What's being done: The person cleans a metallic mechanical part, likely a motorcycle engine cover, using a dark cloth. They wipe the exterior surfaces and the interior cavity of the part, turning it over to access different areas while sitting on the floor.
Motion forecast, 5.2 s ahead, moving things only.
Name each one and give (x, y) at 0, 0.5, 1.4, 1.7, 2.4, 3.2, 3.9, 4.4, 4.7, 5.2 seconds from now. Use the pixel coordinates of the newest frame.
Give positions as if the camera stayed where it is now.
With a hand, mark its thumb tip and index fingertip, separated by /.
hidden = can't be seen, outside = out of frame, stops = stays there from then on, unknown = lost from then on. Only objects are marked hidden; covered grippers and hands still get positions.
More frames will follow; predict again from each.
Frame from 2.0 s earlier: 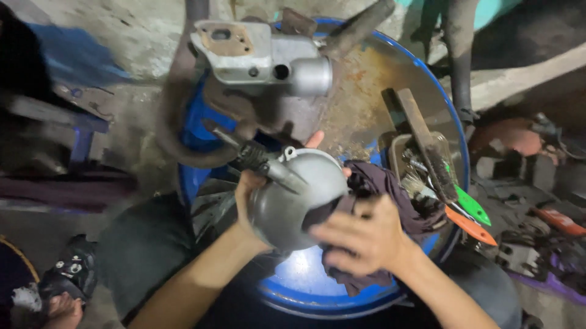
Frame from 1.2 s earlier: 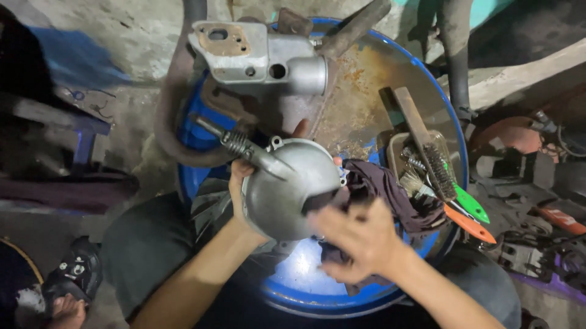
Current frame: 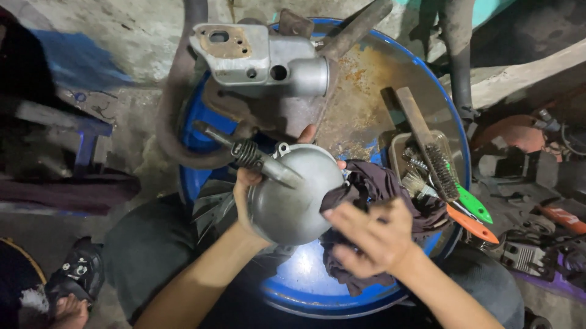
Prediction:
round silver metal engine cover with lever: (294, 194) (294, 196) (293, 197) (295, 197) (297, 199) (300, 201) (313, 223) (301, 210) (311, 225) (299, 214)
dark purple cloth: (368, 201) (369, 201) (363, 200) (366, 202) (373, 201) (378, 195) (382, 208) (373, 211) (376, 211) (370, 210)
left hand: (260, 176)/(313, 132) (252, 173)/(313, 133) (244, 175)/(314, 132) (252, 174)/(315, 134) (254, 177)/(317, 137) (275, 172)/(320, 138) (314, 194)/(343, 210) (295, 171)/(330, 149) (307, 190)/(338, 207) (299, 182)/(335, 166)
right hand: (339, 251)/(329, 217) (341, 251)/(324, 226) (343, 246)/(354, 240) (340, 249)/(351, 242) (328, 263)/(326, 246) (335, 248)/(317, 211) (319, 265)/(324, 193) (327, 255)/(325, 200) (325, 252)/(322, 198) (330, 250)/(322, 205)

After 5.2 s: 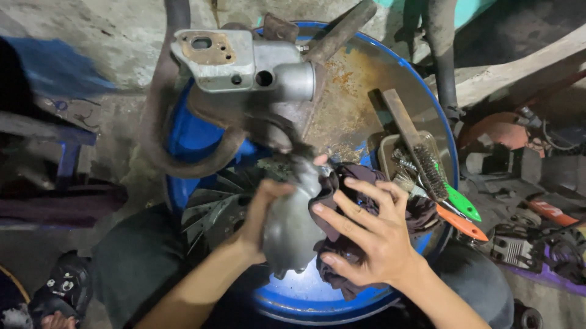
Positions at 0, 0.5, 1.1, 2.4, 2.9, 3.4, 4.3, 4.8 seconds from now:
round silver metal engine cover with lever: (293, 219) (291, 226) (285, 222) (271, 190) (268, 190) (275, 192) (264, 188) (273, 195)
dark purple cloth: (364, 215) (365, 219) (366, 214) (364, 201) (364, 211) (364, 203) stops
left hand: (293, 187)/(329, 171) (288, 204)/(309, 221) (274, 186)/(304, 197) (228, 159)/(284, 141) (226, 159)/(282, 133) (231, 159)/(284, 134) (227, 160)/(278, 134) (232, 162)/(288, 134)
right hand: (325, 256)/(317, 211) (327, 247)/(330, 186) (333, 261)/(327, 215) (316, 270)/(309, 219) (329, 250)/(318, 200) (308, 288)/(292, 252) (324, 247)/(305, 229) (331, 248)/(308, 221)

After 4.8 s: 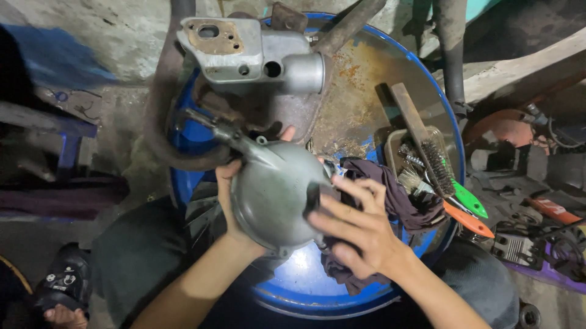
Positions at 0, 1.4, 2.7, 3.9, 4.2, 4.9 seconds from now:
round silver metal engine cover with lever: (277, 194) (295, 217) (298, 212) stops
dark purple cloth: (368, 201) (373, 201) (380, 199) (371, 218) stops
left hand: (235, 160)/(293, 131) (259, 204)/(316, 147) (270, 188)/(304, 144) (273, 183)/(308, 145) (272, 183)/(307, 146) (268, 180)/(309, 144)
right hand: (338, 248)/(313, 220) (318, 304)/(299, 271) (333, 254)/(315, 228) (352, 215)/(404, 247) (359, 223)/(408, 237) (353, 199)/(357, 187)

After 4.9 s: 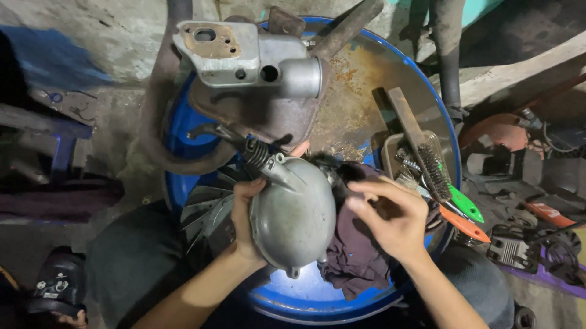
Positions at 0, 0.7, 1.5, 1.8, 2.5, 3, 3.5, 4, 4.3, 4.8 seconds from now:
round silver metal engine cover with lever: (292, 212) (299, 221) (308, 250) (300, 238) (288, 220) (279, 220) (285, 209) (283, 205) (287, 204) (289, 198)
dark purple cloth: (361, 227) (371, 211) (373, 216) (366, 220) (365, 222) (363, 208) (363, 210) (363, 210) (363, 210) (363, 205)
left hand: (262, 180)/(304, 144) (282, 194)/(323, 153) (306, 242)/(347, 185) (243, 236)/(335, 169) (240, 176)/(315, 143) (243, 172)/(302, 140) (241, 175)/(288, 148) (243, 179)/(282, 141) (250, 183)/(272, 137) (256, 188)/(264, 145)
right hand: (348, 200)/(352, 187) (315, 271)/(305, 265) (355, 227)/(346, 216) (359, 211)/(355, 204) (355, 215)/(352, 208) (349, 241)/(341, 231) (347, 218)/(345, 213) (339, 239)/(332, 236) (357, 242)/(353, 241) (321, 255)/(326, 242)

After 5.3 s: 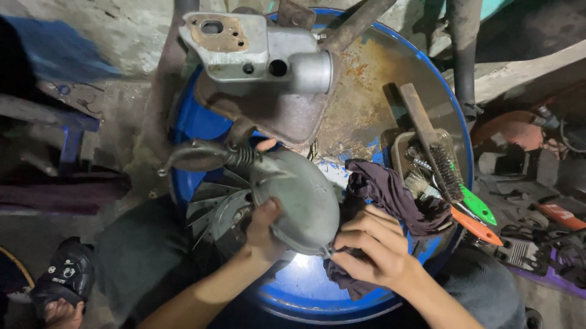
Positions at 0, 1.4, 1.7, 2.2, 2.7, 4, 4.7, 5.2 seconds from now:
round silver metal engine cover with lever: (296, 201) (305, 204) (306, 205) (303, 202) (306, 201) (312, 202) (313, 204) (315, 207)
dark purple cloth: (374, 203) (373, 208) (373, 208) (361, 216) (375, 210) (382, 214) stops
left hand: (274, 205)/(292, 181) (322, 198)/(311, 178) (319, 197)/(301, 164) (313, 195)/(270, 142) (312, 192)/(289, 154) (300, 199)/(284, 164) (304, 200)/(285, 164) (311, 200)/(287, 166)
right hand: (331, 252)/(336, 243) (330, 258)/(326, 255) (330, 267)/(340, 263) (365, 261)/(375, 249) (322, 259)/(333, 250) (372, 240)/(369, 232) (343, 240)/(343, 244) (336, 245)/(338, 259)

